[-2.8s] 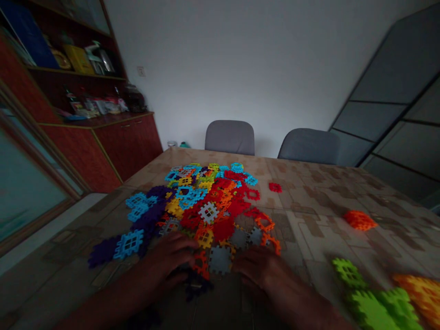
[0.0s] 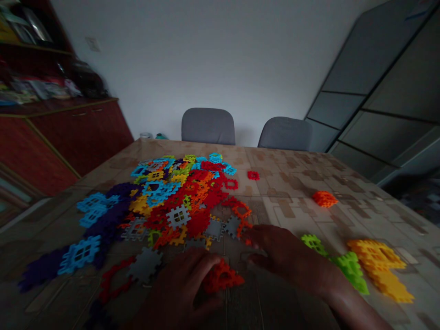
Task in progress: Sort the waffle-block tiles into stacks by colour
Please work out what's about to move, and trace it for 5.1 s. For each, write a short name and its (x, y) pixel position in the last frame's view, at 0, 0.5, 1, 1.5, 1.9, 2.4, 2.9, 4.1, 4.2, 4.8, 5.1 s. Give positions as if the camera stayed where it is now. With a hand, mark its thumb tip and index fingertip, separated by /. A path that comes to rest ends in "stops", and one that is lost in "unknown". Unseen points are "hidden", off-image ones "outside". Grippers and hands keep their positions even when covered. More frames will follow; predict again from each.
stack of orange triangle tiles: (221, 276) (228, 285) (222, 287) stops
orange triangle tile: hidden hidden hidden (191, 231) (203, 270) hidden hidden hidden hidden hidden hidden
orange triangle tile: hidden hidden hidden hidden hidden hidden hidden hidden hidden (143, 217) (188, 250)
grey window tile: (178, 217) (178, 217) (178, 217) (189, 216) (190, 224) stops
left hand: (215, 292)/(220, 261) (219, 288)/(227, 264) (181, 244)/(186, 244) (180, 240)/(185, 242) (190, 257)/(200, 251) (199, 298)/(210, 263) (207, 299)/(219, 268) (156, 254)/(171, 249) (133, 235)/(146, 231) (147, 218)/(146, 219) (180, 254)/(185, 256)
right hand: (253, 256)/(242, 242) (249, 245)/(241, 224) (246, 237)/(235, 223) (240, 241)/(228, 232) (215, 282)/(206, 268) (245, 289)/(240, 289) unknown

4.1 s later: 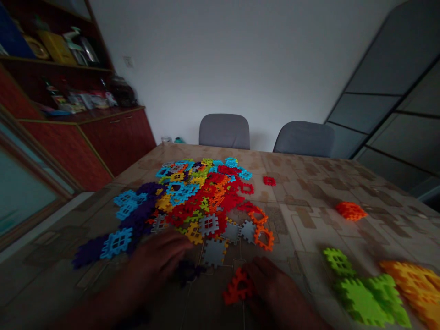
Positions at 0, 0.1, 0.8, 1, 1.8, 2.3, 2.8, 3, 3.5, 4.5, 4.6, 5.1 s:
orange triangle tile: hidden hidden (168, 214) (209, 249) (239, 272) (238, 289) hidden hidden hidden hidden hidden hidden
orange triangle tile: hidden hidden hidden hidden hidden hidden hidden hidden hidden (222, 204) (227, 219) (241, 267)
left hand: (179, 250)/(191, 247) (159, 230)/(169, 228) (172, 215)/(170, 216) (201, 252)/(205, 255) (226, 289)/(239, 258) (235, 269)/(239, 278) (229, 281)/(235, 257) (231, 317)/(236, 264) (221, 228)/(228, 221) (220, 204)/(219, 209) (225, 214)/(224, 220) (244, 251)/(248, 240)
right hand: (256, 297)/(239, 281) (254, 297)/(239, 281) (253, 320)/(237, 278) (254, 317)/(238, 271) (251, 277)/(250, 291) (253, 290)/(255, 282) (249, 291)/(253, 291) (252, 288)/(256, 293) (253, 308)/(250, 283) (257, 271)/(251, 264) (256, 266)/(247, 247) (254, 273)/(239, 264)

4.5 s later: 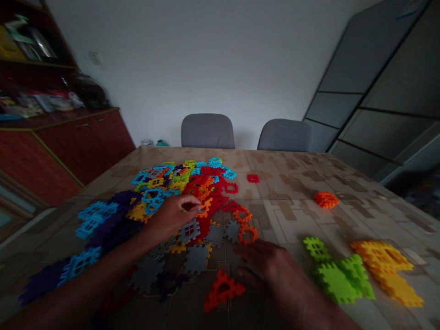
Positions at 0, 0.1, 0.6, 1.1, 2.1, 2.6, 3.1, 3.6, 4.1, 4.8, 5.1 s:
stack of orange triangle tiles: (223, 290) (223, 290) (223, 290) (223, 290) (221, 289) (222, 287) (222, 285) (225, 286) stops
orange triangle tile: (204, 207) (209, 222) (222, 271) (223, 300) hidden hidden hidden hidden hidden hidden hidden
left hand: (202, 207)/(201, 212) (206, 217)/(206, 223) (224, 253)/(230, 241) (227, 272)/(235, 233) (212, 306)/(216, 268) (211, 300)/(220, 266) (208, 297)/(217, 264) (200, 302)/(209, 292) (202, 307)/(213, 269) (205, 290)/(220, 262) (204, 290)/(217, 261)
right hand: (240, 272)/(234, 266) (239, 267)/(229, 249) (235, 275)/(219, 268) (230, 280)/(214, 269) (233, 301)/(230, 284) (236, 300)/(229, 283) (239, 297)/(230, 283) (244, 297)/(234, 293) (241, 305)/(231, 283) (240, 289)/(228, 280) (240, 294)/(226, 279)

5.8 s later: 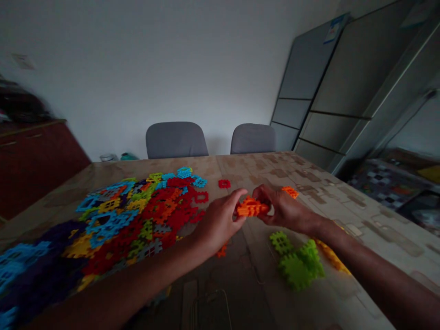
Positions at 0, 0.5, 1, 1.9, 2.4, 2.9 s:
stack of orange triangle tiles: (252, 208) (287, 207) (297, 208) (308, 202) (306, 203) (304, 200)
left hand: (241, 216)/(247, 194) (287, 207)/(283, 201) (298, 209)/(294, 202) (256, 218)/(263, 208) (211, 220)/(216, 213) (196, 220)/(204, 213)
right hand: (260, 215)/(255, 203) (293, 210)/(286, 204) (292, 209)/(292, 205) (304, 203)/(302, 199) (305, 195)/(308, 196) (292, 201)/(290, 196)

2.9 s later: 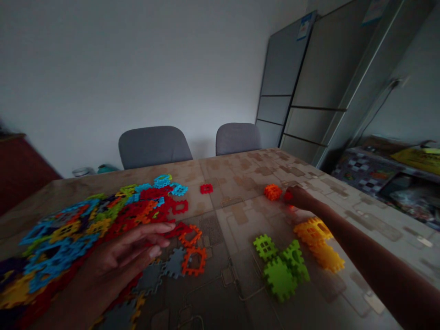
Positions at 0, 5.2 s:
right hand: (278, 199)/(276, 194) (301, 206)/(285, 195)

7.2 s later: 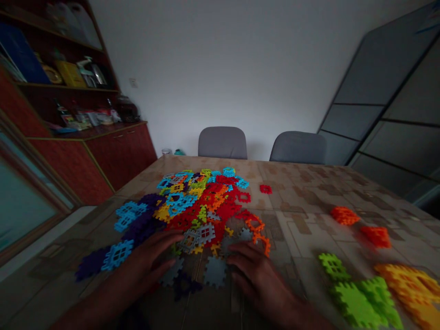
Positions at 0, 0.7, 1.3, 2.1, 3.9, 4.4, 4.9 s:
large grey square tile: (215, 270) (210, 276) (210, 276) (211, 279) (220, 308) stops
small grey square tile: (228, 245) (221, 252) (221, 253) hidden hidden hidden hidden
small grey square tile: (245, 236) (245, 236) (244, 236) (236, 250) hidden hidden hidden
left hand: (174, 256)/(185, 237) (196, 245)/(202, 243) (200, 249)/(205, 226) (198, 296)/(223, 270) unknown
right hand: (236, 271)/(224, 267) (242, 261)/(230, 257) (248, 255)/(236, 259) (243, 251)/(241, 255) outside/(215, 291) outside/(217, 288) (234, 322)/(225, 287)

